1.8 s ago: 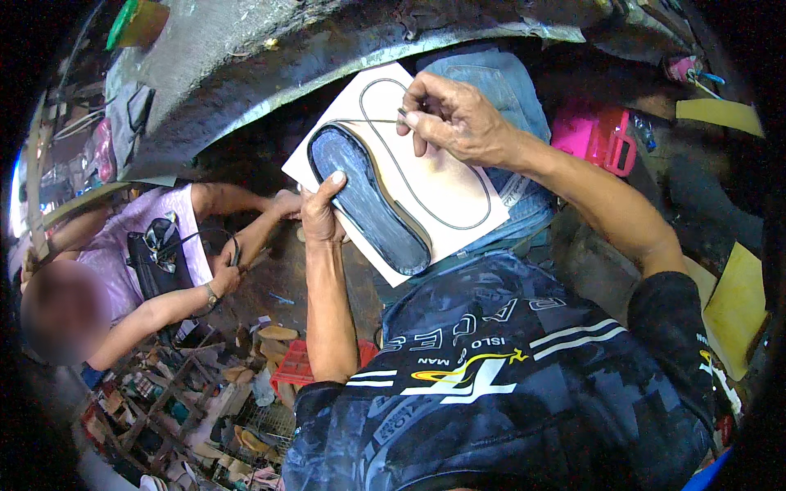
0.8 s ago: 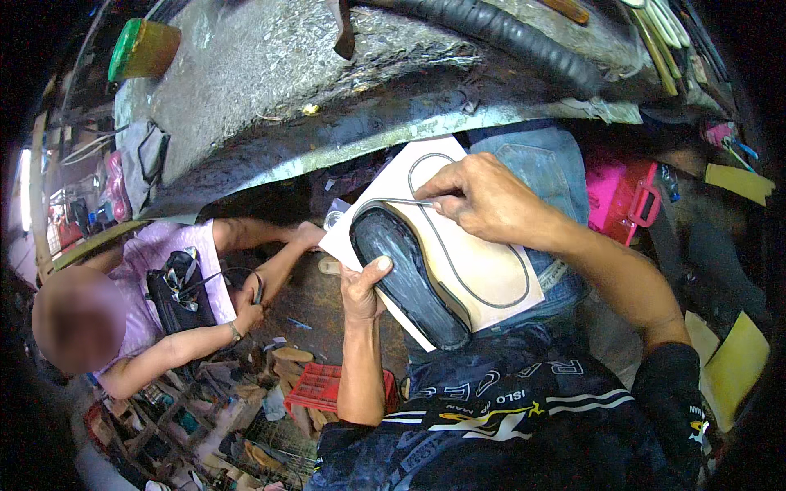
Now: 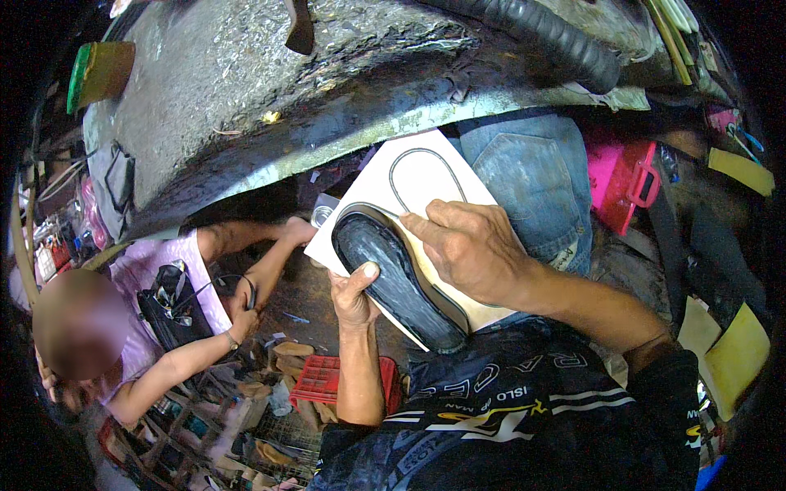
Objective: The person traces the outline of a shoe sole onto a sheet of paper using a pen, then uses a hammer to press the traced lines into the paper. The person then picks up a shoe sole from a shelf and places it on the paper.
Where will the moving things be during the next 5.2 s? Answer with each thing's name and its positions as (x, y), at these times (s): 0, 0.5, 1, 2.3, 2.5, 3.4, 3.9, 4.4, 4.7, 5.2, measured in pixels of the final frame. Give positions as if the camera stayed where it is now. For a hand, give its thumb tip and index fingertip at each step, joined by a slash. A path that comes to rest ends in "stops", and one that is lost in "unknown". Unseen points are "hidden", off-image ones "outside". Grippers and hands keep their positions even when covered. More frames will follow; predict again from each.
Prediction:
black shoe: (397, 277) (394, 279) (392, 281) (395, 283) (394, 285) (393, 285) (395, 283) (451, 240) (447, 239) (458, 259)
cream rectangular sheet: (411, 227) (415, 226) (440, 219) stops
thin dark welt strip: (383, 209) (381, 205) (382, 210) (387, 210) (386, 205) (388, 216) (380, 213) (394, 192) (394, 191) (414, 206)
left hand: (372, 266)/(361, 228) (380, 259)/(305, 207) (365, 253)/(340, 211) (366, 223)/(363, 204) (366, 223)/(362, 204) (369, 224)/(374, 207) (359, 216)/(360, 201) (370, 206)/(367, 188) (372, 209)/(365, 188) (397, 233)/(405, 214)
right hand: (426, 243)/(414, 222) (418, 245)/(403, 217) (415, 255)/(406, 225) (426, 243)/(416, 227) (426, 241)/(419, 226) (416, 259)/(412, 242) (416, 243)/(418, 242) (428, 202)/(411, 191) (429, 200)/(414, 188) (428, 206)/(415, 199)

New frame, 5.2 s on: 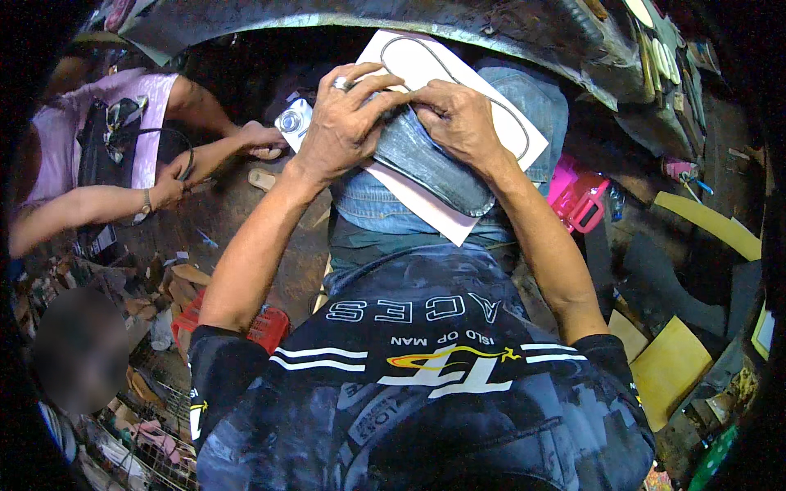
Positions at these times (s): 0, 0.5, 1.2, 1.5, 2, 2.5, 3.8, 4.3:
black shoe: (427, 160) (434, 168) (419, 172) stops
thin dark welt strip: (408, 101) (398, 100) (410, 120) (409, 122) (411, 124) (413, 126) (424, 145) (426, 146)
left hand: (382, 118)/(402, 97) (406, 148)/(394, 89) (398, 164)/(393, 102) (398, 165)/(392, 106) (403, 161)/(398, 112) (401, 162)/(400, 114) (392, 160)/(409, 136) (395, 159)/(409, 139)
right hand: (418, 108)/(408, 101) (413, 115)/(402, 105) (428, 127)/(428, 123) (422, 136)/(424, 133) (418, 144)/(420, 141) (426, 148)/(423, 147) (438, 163)/(432, 158) (438, 164)/(433, 160)

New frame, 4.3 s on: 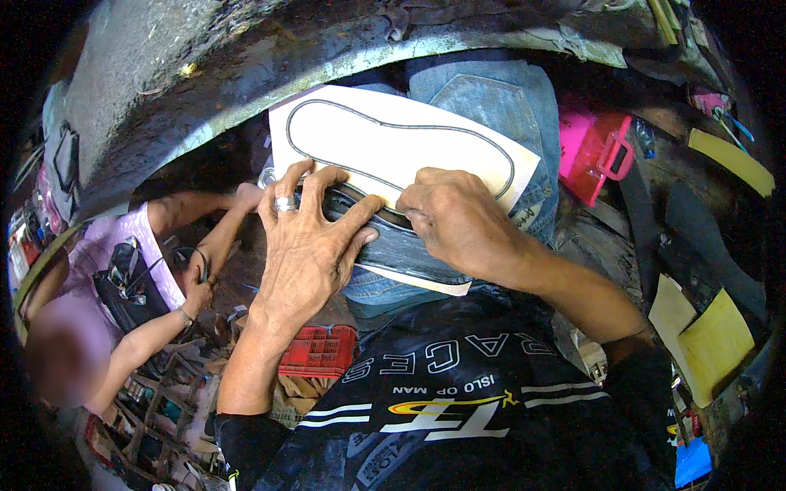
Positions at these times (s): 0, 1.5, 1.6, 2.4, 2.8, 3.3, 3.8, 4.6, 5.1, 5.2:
black shoe: (399, 245) (397, 242) (393, 239) (368, 226) (378, 200) (397, 173) (388, 162) (389, 9) outside outside
cream rectangular sheet: (395, 174) (395, 174) (395, 174) (395, 174) (390, 181) (369, 202) (371, 211) (383, 237) (389, 187) (387, 187)
thin dark welt strip: (393, 211) (405, 217) (392, 210) (370, 204) stops
left hand: (368, 234)/(374, 204) (362, 234)/(388, 210) (363, 232)/(371, 200) (357, 233)/(307, 176) (297, 203)/(308, 181) (302, 216)/(322, 192) (281, 209)/(311, 174) outside (318, 438)/(292, 440) (258, 202)/(231, 172)
right hand: (417, 217)/(411, 211) (422, 268)/(419, 230) (425, 273)/(416, 225) (411, 274)/(410, 218) (421, 262)/(408, 203) (437, 261)/(398, 222) (436, 247)/(394, 209) (479, 82)/(495, 58) (489, 204)/(511, 168) (488, 199)/(513, 158)

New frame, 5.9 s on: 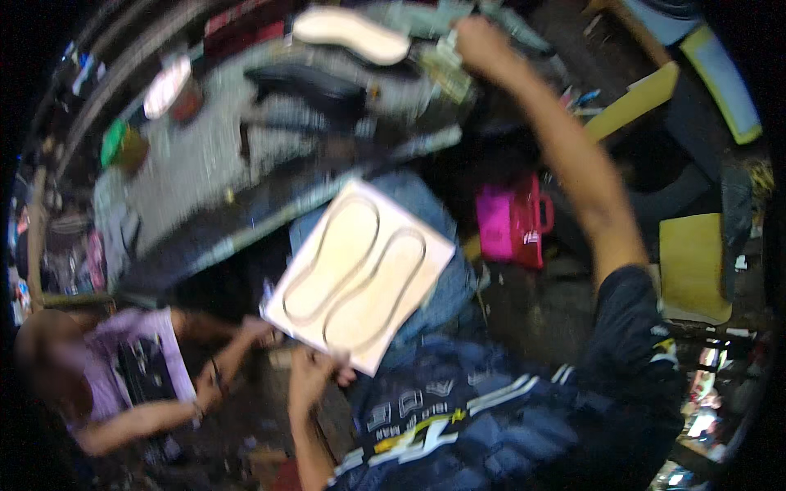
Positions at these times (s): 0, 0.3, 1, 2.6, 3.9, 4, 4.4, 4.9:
cream rectangular sheet: (356, 274) (365, 277) (365, 277) (365, 277) (365, 277) (365, 277) (356, 278) (336, 273)
thin dark welt strip: (375, 285) (375, 285) (377, 280) (373, 283) (379, 282) (379, 282) (347, 295) (347, 295)
white-handled scissors: (450, 47) (448, 112) (431, 297) (417, 300) hidden hidden hidden (442, 48)
left hand: (344, 354)/(339, 355) (327, 307)/(327, 305) (366, 276)/(376, 265) (363, 269)/(373, 267) (367, 270)/(369, 262) (365, 271)/(366, 261) (304, 315)/(277, 294) (282, 321)/(253, 310)
right hand: (455, 42)/(448, 30) (459, 24)/(448, 16) (446, 316)/(440, 291) (429, 313)/(422, 291) unknown

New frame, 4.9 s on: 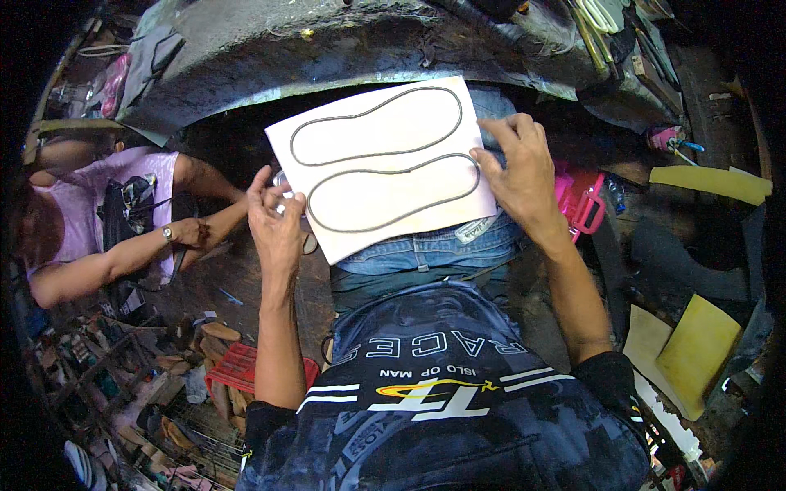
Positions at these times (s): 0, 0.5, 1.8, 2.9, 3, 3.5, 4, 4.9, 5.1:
cream rectangular sheet: (384, 166) (383, 161) (377, 199) stops
thin dark welt strip: (393, 184) (393, 184) (362, 202) (360, 202) (358, 200) (354, 194) stops
left hand: (302, 195)/(273, 172) (394, 216)/(419, 211) (344, 200)/(338, 170) (356, 237)/(334, 214) (354, 233)/(333, 213) (339, 230)/(331, 208) (334, 229)/(332, 203) stops
right hand: (476, 152)/(481, 123) (423, 156)/(415, 141) (388, 196)/(369, 183) (374, 203)/(368, 194) (373, 202)/(368, 194) (368, 197)/(364, 189) (363, 198)/(360, 191) (365, 196)/(364, 189) (366, 194)/(366, 188)

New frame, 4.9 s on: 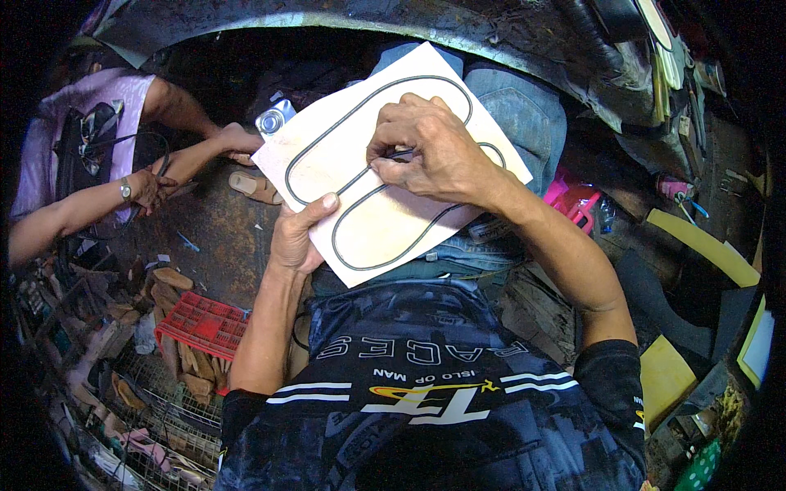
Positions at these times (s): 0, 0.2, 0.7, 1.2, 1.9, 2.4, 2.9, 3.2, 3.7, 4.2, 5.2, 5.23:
cream rectangular sheet: (391, 167) (390, 167) (391, 167) (393, 167) (396, 168) (396, 168) (396, 168) (396, 168) (396, 168) (391, 178) (382, 147) (382, 147)
thin dark welt strip: (370, 167) (369, 167) (369, 167) (372, 166) (372, 167) (371, 165) (371, 165) (376, 163) (375, 165) (389, 166) stops
left hand: (335, 199)/(336, 163) (335, 199)/(337, 163) (334, 199)/(334, 163) (335, 197)/(333, 161) (316, 192)/(282, 169) (365, 181)/(360, 169) (363, 179)/(360, 172) (353, 170)/(348, 158) (365, 172)/(352, 153) (348, 161)/(340, 124) (362, 166)/(313, 129) (363, 167)/(314, 130)
right hand: (380, 167)/(379, 158) (381, 165)/(382, 157) (379, 170)/(373, 154) (382, 167)/(372, 158) (390, 170)/(376, 160) (394, 165)/(376, 159) (394, 168)/(375, 159) (386, 164)/(377, 152) (387, 171)/(379, 162) (433, 184)/(430, 166) (391, 171)/(394, 164) (390, 171)/(394, 165)

